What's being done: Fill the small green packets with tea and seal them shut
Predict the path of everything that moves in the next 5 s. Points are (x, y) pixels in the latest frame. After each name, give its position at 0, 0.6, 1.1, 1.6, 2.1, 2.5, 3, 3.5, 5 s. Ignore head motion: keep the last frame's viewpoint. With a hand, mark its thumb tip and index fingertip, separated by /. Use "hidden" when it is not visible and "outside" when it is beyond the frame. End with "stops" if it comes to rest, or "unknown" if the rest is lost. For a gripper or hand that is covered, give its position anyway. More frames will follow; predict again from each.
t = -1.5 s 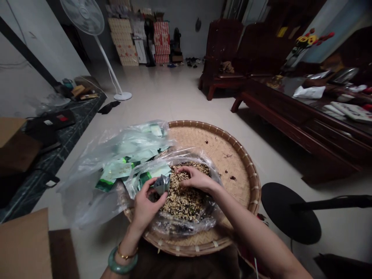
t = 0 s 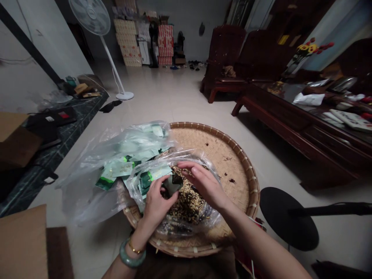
small green tea packet: (171, 186) (165, 184) (168, 185) (168, 193) (175, 192) (171, 189) (165, 194) (167, 193) (173, 204)
left hand: (173, 190)/(168, 177) (169, 189)/(162, 177) (171, 191)/(165, 177) (172, 194)/(165, 179) (177, 197)/(176, 189) (172, 194)/(169, 187) (165, 199)/(167, 187) (166, 198)/(169, 183) (173, 189)/(168, 201)
right hand: (191, 168)/(181, 168) (181, 194)/(176, 187) (183, 179)/(176, 176) (175, 199)/(169, 182) (185, 186)/(178, 181) (187, 178)/(181, 179) (185, 190)/(180, 188) (181, 187)/(174, 183) (174, 190)/(175, 192)

